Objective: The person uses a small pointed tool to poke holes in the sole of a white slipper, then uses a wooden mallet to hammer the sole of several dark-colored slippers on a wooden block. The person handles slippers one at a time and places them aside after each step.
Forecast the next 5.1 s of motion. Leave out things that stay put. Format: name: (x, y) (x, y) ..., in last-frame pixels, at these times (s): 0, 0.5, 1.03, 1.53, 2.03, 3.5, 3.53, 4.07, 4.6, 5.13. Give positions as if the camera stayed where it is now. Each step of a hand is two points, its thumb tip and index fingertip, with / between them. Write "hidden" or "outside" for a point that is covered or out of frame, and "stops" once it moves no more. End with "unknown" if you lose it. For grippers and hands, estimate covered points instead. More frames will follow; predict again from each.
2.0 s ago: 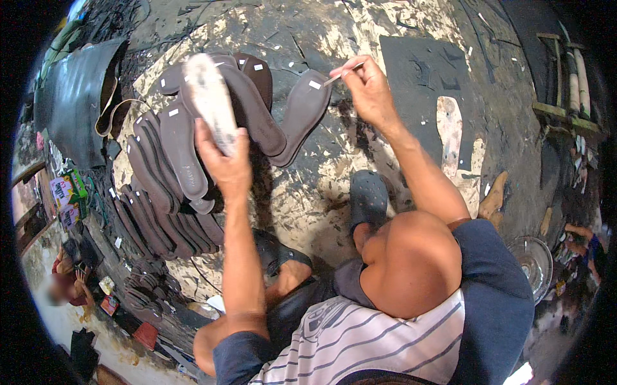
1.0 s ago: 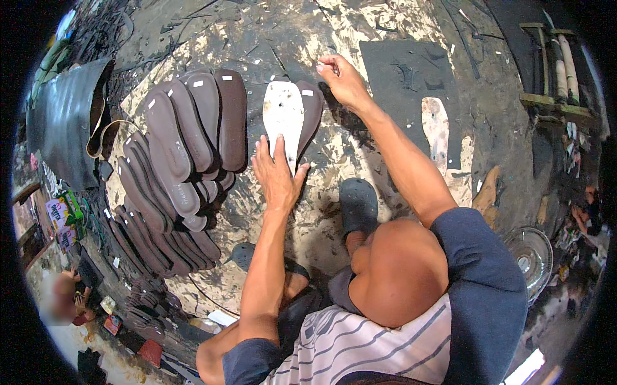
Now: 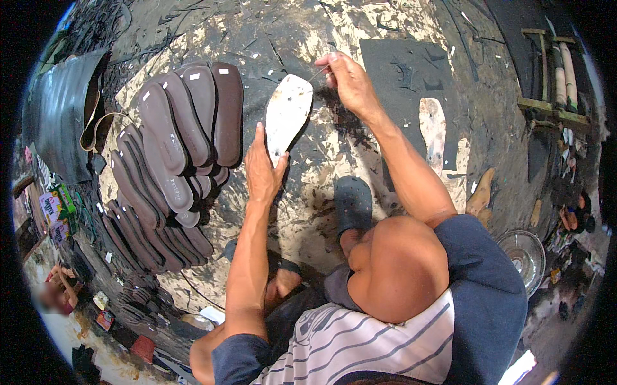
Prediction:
white sole template: (287, 116) (283, 120) (268, 106) (284, 118) (282, 120) (288, 122) (287, 123) (287, 116) (215, 111) (306, 63)
stained white sole template: (433, 134) (433, 134) (433, 134) (433, 134) (433, 134) (433, 134) (433, 134) (433, 134) (433, 134) (431, 100)
thin pointed marking tool: (322, 68) (286, 105) (298, 103) (306, 71) (294, 89) (311, 75) (309, 76) (270, 133) (382, 113) hidden
dark brown slipper sole: (280, 125) (272, 122) (262, 117) (164, 123) (164, 123) (164, 123) (164, 123) (164, 123) hidden hidden
dark brown slipper sole: hidden hidden hidden hidden hidden hidden hidden hidden (201, 112) (237, 113)
left hand: (286, 155)/(256, 124) (286, 155)/(251, 125) (262, 152)/(241, 124) (280, 157)/(257, 128) (283, 154)/(254, 125) (287, 158)/(263, 133) (287, 158)/(261, 133) (286, 157)/(253, 130) (223, 158)/(198, 134) (283, 92)/(283, 82)
right hand: (331, 58)/(319, 66) (287, 105)/(287, 102) (299, 107)/(297, 104) (309, 69)/(310, 65) (296, 87)/(298, 83) (315, 74)/(315, 71) (311, 78)/(313, 74) (272, 134)/(273, 126) (385, 111)/(381, 107) (432, 123)/(422, 116)

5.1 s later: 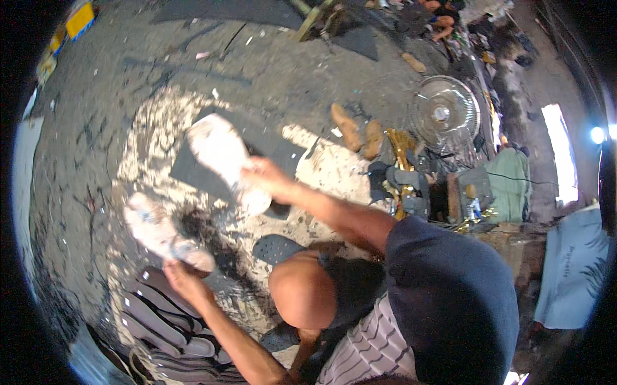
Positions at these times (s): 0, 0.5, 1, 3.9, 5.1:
white sole template: (164, 233) (349, 157) (429, 98) (429, 50) (428, 49)
stained white sole template: (228, 162) (377, 139) (448, 87) (431, 49) (428, 49)
left hand: (173, 260)/(169, 253) (228, 279)/(216, 266) (266, 91)/(250, 104) (458, 54)/(447, 53) (478, 74)/(471, 77)
right hand: (243, 172)/(238, 172) (384, 142)/(377, 145) (455, 84)/(450, 85) (439, 42)/(436, 43) (483, 114)/(481, 116)

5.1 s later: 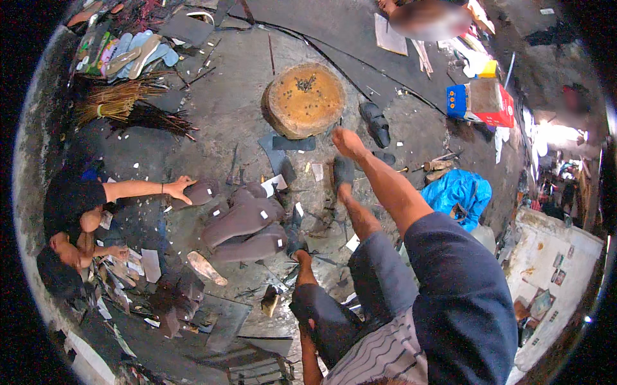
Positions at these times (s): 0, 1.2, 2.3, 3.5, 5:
thin pointed marking tool: (340, 124) (296, 104) (234, 80) hidden hidden
left hand: (309, 319)/(307, 314) (377, 269)/(366, 280) (346, 207)/(325, 220) (207, 142)/(223, 159) (397, 221)/(365, 226)
right hand: (331, 138)/(330, 134) (295, 109)/(296, 112) (237, 77)/(241, 80) (111, 46)/(112, 46) (350, 92)/(348, 81)

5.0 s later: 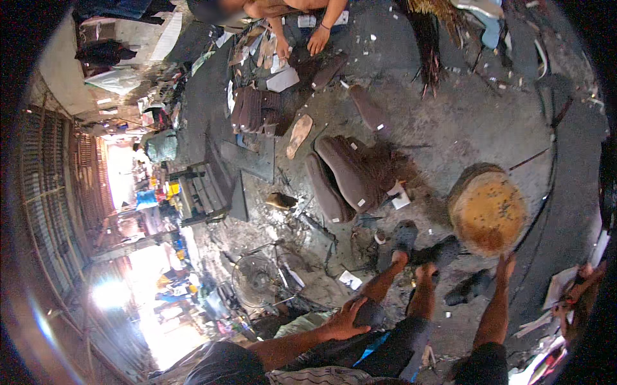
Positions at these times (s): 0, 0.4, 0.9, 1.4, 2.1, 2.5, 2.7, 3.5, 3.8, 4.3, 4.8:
round wooden block: (488, 212) (488, 212) (488, 212) (488, 212) (488, 212) (496, 212) (495, 212) (505, 215) (497, 202) (493, 216) (496, 213)
left hand: (370, 326)/(368, 294) (367, 331)/(363, 300) (369, 333)/(366, 301) (366, 332)/(363, 300) (366, 327)/(362, 296) (365, 326)/(363, 294) (366, 326)/(363, 293) (371, 326)/(366, 295) (373, 323)/(370, 294) (375, 321)/(372, 293) (385, 327)/(379, 299)
right hand: (509, 258)/(520, 254) (513, 235)/(524, 242) (515, 238)/(513, 236) (516, 236)/(514, 234) (523, 242)/(520, 235) (527, 244)/(524, 239) (526, 250)/(522, 246) (504, 230)/(530, 223) (497, 235)/(528, 213) (495, 244)/(531, 230) (494, 242)/(529, 229)

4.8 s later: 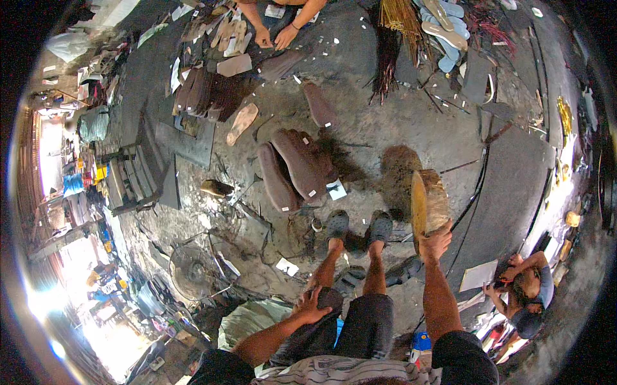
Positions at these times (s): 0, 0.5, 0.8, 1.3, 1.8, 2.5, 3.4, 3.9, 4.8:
round wooden block: (430, 208) (428, 206) (428, 206) (431, 210) (431, 210) (403, 235) (343, 261) (318, 254) (161, 157)
left hand: (332, 309)/(320, 285) (344, 310)/(327, 289) (352, 311)/(333, 291) (354, 305)/(333, 294) (349, 305)/(329, 299) (336, 302)/(325, 294) (258, 303)/(259, 294) (207, 279)/(212, 275) (156, 256)/(163, 256)
right hand: (421, 230)/(452, 221) (418, 240)/(448, 223) (418, 238)/(449, 222) (430, 231)/(461, 214) (430, 231)/(462, 214) (418, 253)/(433, 217) (357, 287)/(365, 256) (331, 289)/(341, 250) (165, 163)/(154, 140)

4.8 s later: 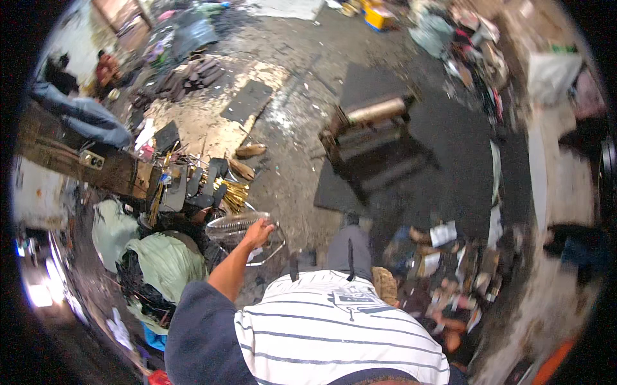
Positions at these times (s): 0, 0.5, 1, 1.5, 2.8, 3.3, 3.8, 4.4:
round wooden block: (384, 286) (368, 166) (293, 98) (251, 67) (238, 84) stops
short metal punch: hidden hidden hidden hidden hidden (165, 182) (210, 80) (162, 89)
left hand: (274, 227)/(270, 222) (284, 241)/(278, 243) (246, 201)/(244, 205) (248, 177)/(249, 187) (168, 183)/(164, 189) (170, 177)/(170, 180) (214, 75)/(215, 79) (167, 87)/(167, 89)
right hand: (377, 302)/(401, 290) (384, 187)/(391, 157) (310, 95)/(306, 75) (253, 64)/(259, 51) (287, 84)/(286, 80) (291, 86)/(294, 84) (217, 76)/(217, 81) (216, 54)/(218, 56)

